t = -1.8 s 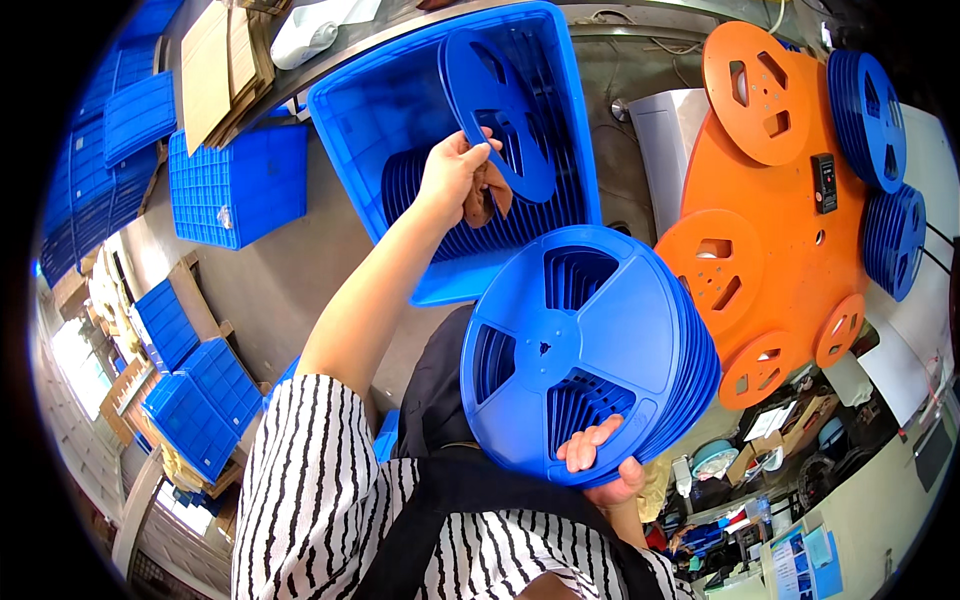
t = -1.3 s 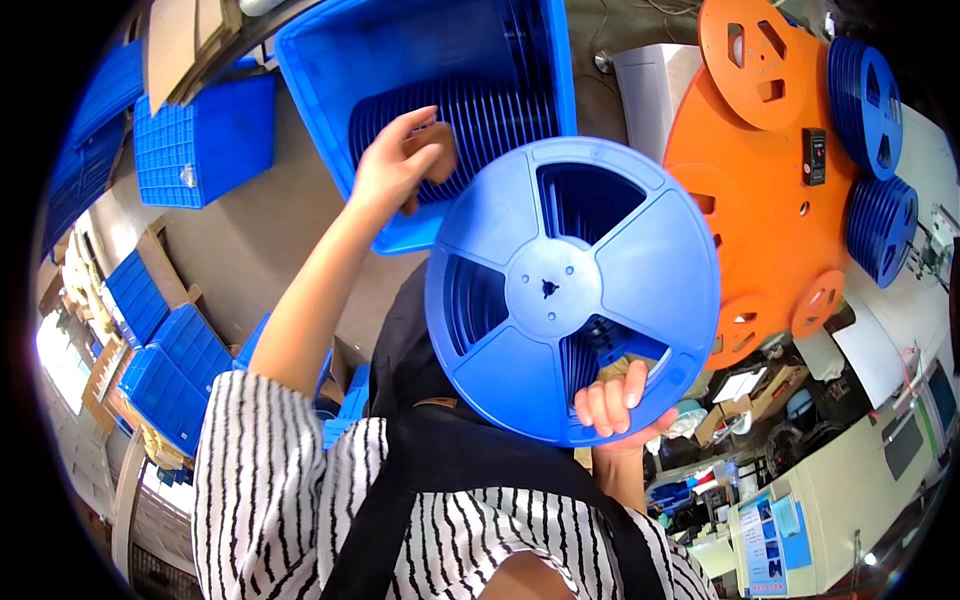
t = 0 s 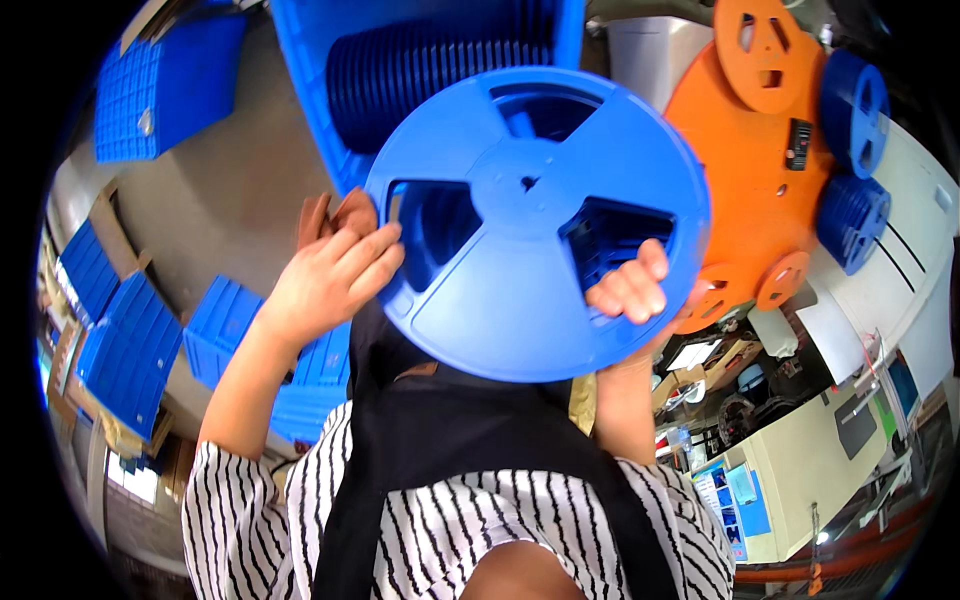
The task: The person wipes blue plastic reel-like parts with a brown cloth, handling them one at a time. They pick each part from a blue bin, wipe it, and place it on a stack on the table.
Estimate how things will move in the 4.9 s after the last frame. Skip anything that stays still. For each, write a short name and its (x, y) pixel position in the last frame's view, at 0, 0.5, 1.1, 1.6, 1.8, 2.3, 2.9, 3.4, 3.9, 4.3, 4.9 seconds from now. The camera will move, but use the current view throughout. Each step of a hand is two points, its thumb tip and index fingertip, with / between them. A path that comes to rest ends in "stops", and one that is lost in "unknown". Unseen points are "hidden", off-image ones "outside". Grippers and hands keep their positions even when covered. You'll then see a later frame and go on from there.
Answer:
brown cloth: (336, 217) (337, 244) (366, 139) (469, 88) (491, 94) (422, 272) (424, 396) (401, 395) (316, 332) (352, 164) (457, 86)
stack of blue reels: (558, 232) (552, 232) (572, 239) (579, 256) (571, 271) (566, 352) (542, 430) (562, 445) (560, 373) (561, 355) (551, 357)
blue plastic reel: (533, 210) (387, 78) (405, 27) outside (523, 30) hidden hidden hidden hidden hidden hidden
blue plastic reel: hidden hidden hidden hidden hidden hidden hidden (533, 447) (433, 207) (410, 58) (487, 8)
left hand: (370, 272)/(394, 247) (312, 190)/(325, 171) (358, 85)/(368, 74) (482, 38)/(485, 33) (512, 66)/(502, 43) (411, 328)/(475, 342) (424, 424)/(446, 423) (402, 419)/(430, 422) (317, 286)/(331, 259) (355, 112)/(366, 96) (470, 42)/(474, 34)
right hand: (711, 283)/(662, 276) (671, 299)/(626, 287) (664, 351)/(614, 337) (633, 386)/(591, 366) (624, 401)/(586, 381) (613, 457)/(591, 456) (589, 496)/(575, 490) (603, 489)/(590, 481) (610, 429)/(606, 416) (607, 424)/(604, 408) (594, 430)/(589, 413)

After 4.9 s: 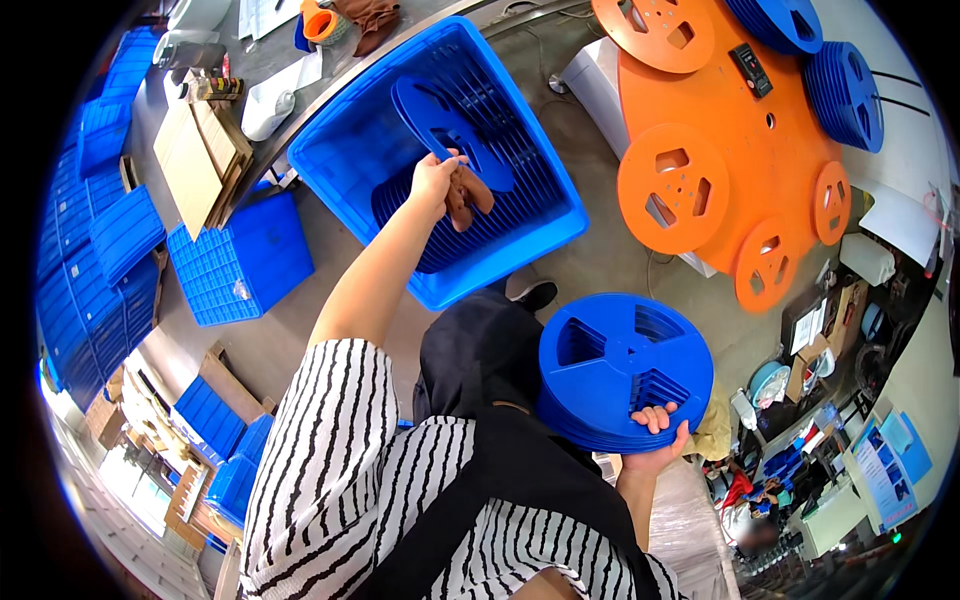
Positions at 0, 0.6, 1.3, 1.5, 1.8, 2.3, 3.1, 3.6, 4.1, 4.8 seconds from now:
brown cloth: (466, 196) (511, 329) (452, 368) (435, 379) (412, 340) (378, 334) (384, 329) (418, 392) (396, 360) (437, 207)
stack of blue reels: (626, 371) (655, 382) (643, 440) (641, 429) (648, 402) (661, 397) (665, 370) (653, 361) (633, 364) (616, 356)
blue plastic reel: hidden hidden (616, 400) (577, 369) (567, 366) (566, 358) (560, 332) (497, 268) (494, 241) (418, 144)
left hand: (457, 162)/(457, 154) (525, 382)/(564, 386) (498, 409)/(520, 405) (471, 404)/(489, 397) (455, 381)/(481, 382) (428, 372)/(475, 390) (429, 376)/(454, 373) (415, 346)/(422, 328) (391, 309)/(402, 292) (412, 173)/(411, 165)
right hand: (687, 421)/(676, 407) (709, 480)/(688, 477) (710, 453)/(687, 420) (704, 445)/(680, 411) (687, 428)/(672, 380) (672, 454)/(689, 384) (669, 436)/(675, 364) (688, 417)/(679, 352) (669, 414)/(662, 360) (656, 414)/(649, 365)

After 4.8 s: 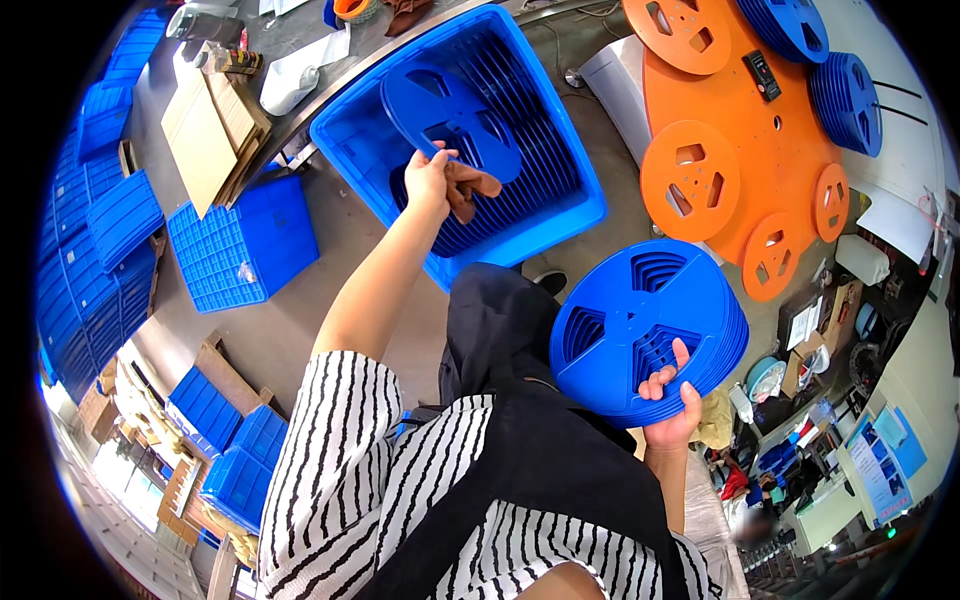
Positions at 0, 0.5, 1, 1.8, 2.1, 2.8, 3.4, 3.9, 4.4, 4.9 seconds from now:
brown cloth: (468, 187) (510, 190) (561, 268) (515, 404) (470, 395) (428, 334) (480, 190) (514, 224) (555, 300) (529, 334)
stack of blue reels: (648, 331) (661, 339) (700, 353) (706, 397) (700, 384) (662, 344) (662, 347) (685, 345) (699, 347) (677, 355)
blue plastic reel: hidden hidden hidden (632, 322) (583, 305) (464, 216) (463, 127) hidden hidden hidden
left hand: (445, 152)/(443, 145) (508, 163)/(492, 151) (563, 340)/(611, 321) (523, 378)/(543, 366) (469, 356)/(484, 347) (414, 289)/(422, 274) (460, 152)/(464, 146) (520, 201)/(514, 177) (558, 373)/(604, 359) (544, 391)/(574, 386)
right hand: (688, 385)/(677, 341) (702, 409)/(689, 370) (756, 462)/(738, 455) (759, 414)/(739, 384) (740, 403)/(722, 386) (722, 370)/(707, 360) (711, 382)/(698, 370) (749, 409)/(721, 393) (768, 446)/(744, 440) (768, 436)/(744, 431)

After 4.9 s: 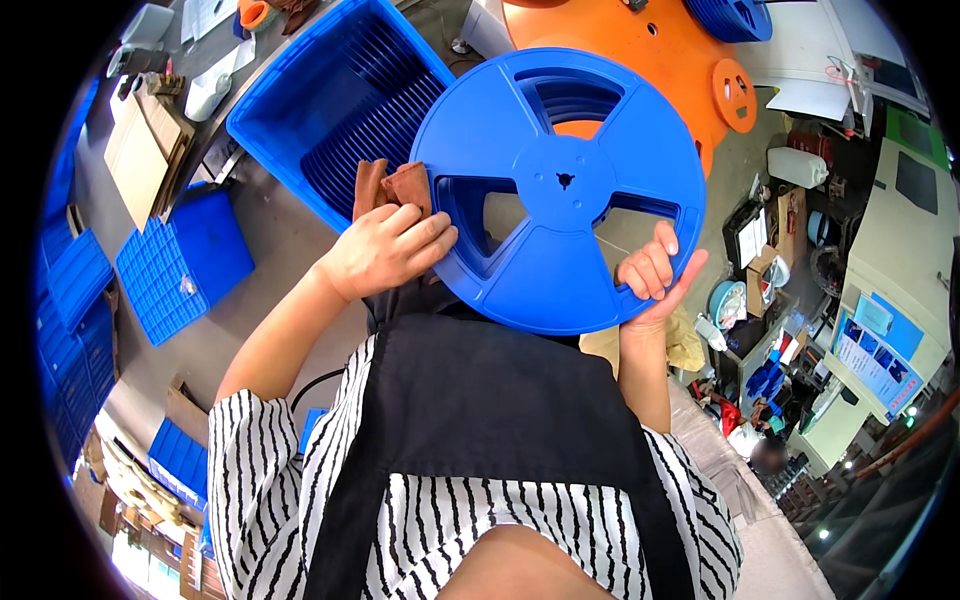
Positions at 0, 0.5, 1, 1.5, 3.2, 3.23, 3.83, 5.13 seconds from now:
brown cloth: (391, 186) (389, 232) (447, 152) hidden (343, 165) (345, 158) (376, 140) (394, 165)
stack of blue reels: (561, 187) (541, 202) (545, 208) (557, 192) (556, 180) (557, 179) (569, 170) (583, 160)
left hand: (426, 251)/(450, 232) (406, 226)/(421, 204) (531, 117)/(534, 117) (421, 170)/(427, 153) (316, 140)/(319, 137) (319, 135)/(321, 132) (382, 111)/(360, 104) (444, 216)/(474, 192)
right hand: (709, 253)/(676, 253) (698, 253)/(658, 258) (698, 259)/(649, 268) (707, 236)/(661, 237) (610, 184)/(581, 187) (611, 185)/(582, 188) (654, 198)/(607, 195) (737, 201)/(692, 178)

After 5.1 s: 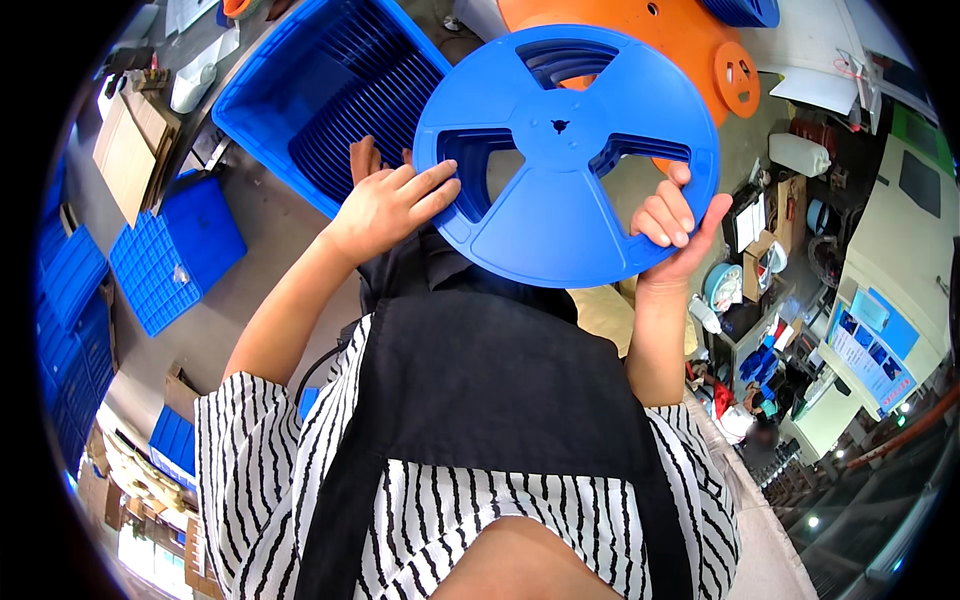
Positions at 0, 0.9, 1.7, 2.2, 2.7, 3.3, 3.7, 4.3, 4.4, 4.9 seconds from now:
brown cloth: (370, 157) (328, 229) (329, 115) (361, 117) (407, 44) (538, 160) (360, 173) (339, 253) (329, 256) (318, 257)
stack of blue reels: (564, 150) (577, 145) (547, 152) (573, 116) (538, 131) (540, 165) (546, 133) (602, 135) (599, 143) (571, 133)
blue plastic reel: hidden (399, 95) (322, 74) hidden hidden hidden hidden hidden hidden hidden
blue plastic reel: hidden hidden hidden hidden hidden hidden hidden (410, 97) (400, 100) (385, 108)
left hand: (423, 207)/(452, 183) (311, 186)/(326, 171) (311, 89)/(317, 86) (345, 94)/(335, 93) (435, 85)/(436, 40) (501, 202)/(545, 175) (408, 221)/(446, 183) (324, 207)/(341, 187) (307, 209)/(326, 189) (296, 212)/(313, 193)
right hand: (728, 197)/(680, 171) (639, 151)/(604, 146) (610, 166)/(584, 160) (698, 195)/(654, 168) (695, 209)/(653, 205) (687, 228)/(640, 225) (711, 190)/(665, 171) (687, 155)/(634, 132) (691, 162)/(635, 138) (670, 143)/(615, 126)

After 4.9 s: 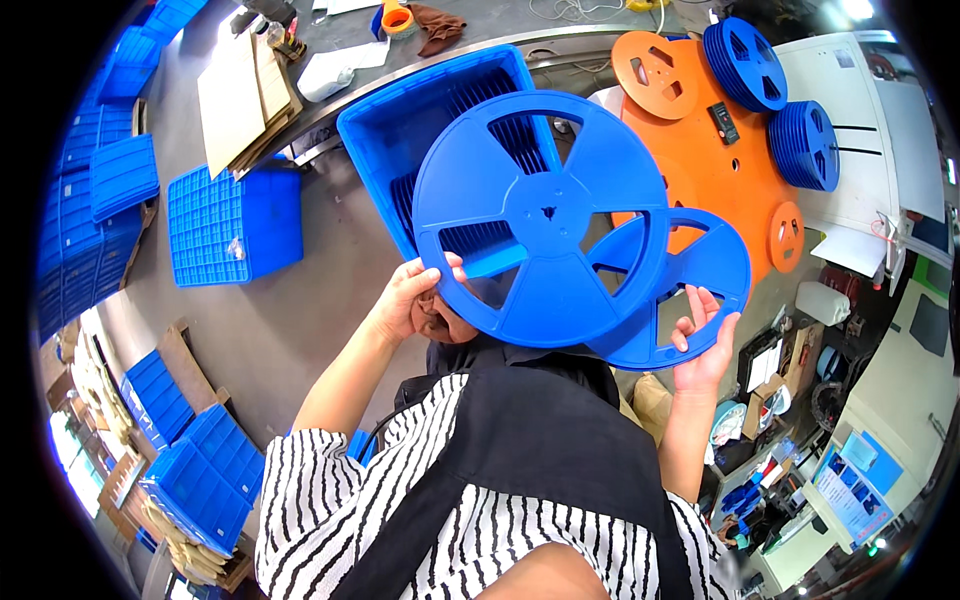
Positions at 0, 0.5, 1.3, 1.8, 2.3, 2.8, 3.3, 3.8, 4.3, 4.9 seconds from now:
brown cloth: (441, 318) (433, 226) (463, 208) (458, 186) (466, 211) (597, 161) (651, 283) (572, 234) (463, 264) (492, 326)
stack of blue reels: (672, 286) (649, 292) (659, 300) (657, 306) (673, 291) (671, 272) (650, 287) (658, 296) (676, 279) (611, 214)
blue plastic reel: (545, 216) (434, 162) (472, 157) (470, 137) hidden hidden hidden hidden hidden hidden
left hand: (436, 270)/(453, 259) (422, 186)/(427, 182) (462, 176)/(466, 169) (458, 156)/(464, 145) (472, 178)/(457, 172) (579, 208)/(600, 157) (635, 309)/(686, 294) (534, 270)/(575, 255) (534, 293)/(586, 280) (498, 273)/(511, 267)
right hand: (740, 313)/(704, 289) (723, 315)/(687, 297) (725, 342)/(693, 318) (722, 348)/(691, 324) (738, 357)/(710, 326) (754, 372)/(729, 352) (742, 378)/(702, 377) (751, 372)/(722, 362) (776, 348)/(752, 328) (780, 364)/(762, 327)

